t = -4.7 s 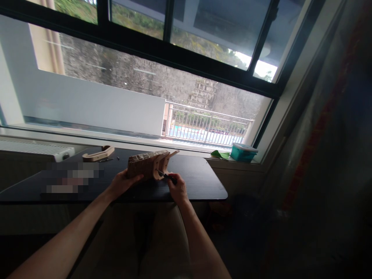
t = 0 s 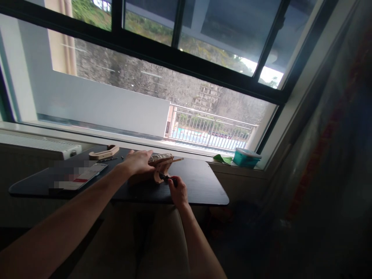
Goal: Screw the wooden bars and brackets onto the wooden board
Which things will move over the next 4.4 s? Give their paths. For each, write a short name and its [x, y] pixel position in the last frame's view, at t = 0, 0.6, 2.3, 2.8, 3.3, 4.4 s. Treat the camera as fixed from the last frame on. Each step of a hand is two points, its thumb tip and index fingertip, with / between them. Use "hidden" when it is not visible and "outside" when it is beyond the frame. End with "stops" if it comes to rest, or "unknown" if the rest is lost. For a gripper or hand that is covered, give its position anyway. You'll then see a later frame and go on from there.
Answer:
right hand: [170, 179]/[170, 178] [169, 182]/[169, 178] [170, 184]/[169, 178] [169, 183]/[169, 178] [168, 183]/[167, 179] [162, 179]/[162, 176]

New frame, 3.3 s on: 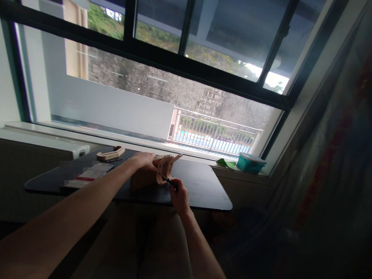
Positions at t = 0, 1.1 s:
right hand: [172, 185]/[171, 181] [166, 181]/[166, 178]

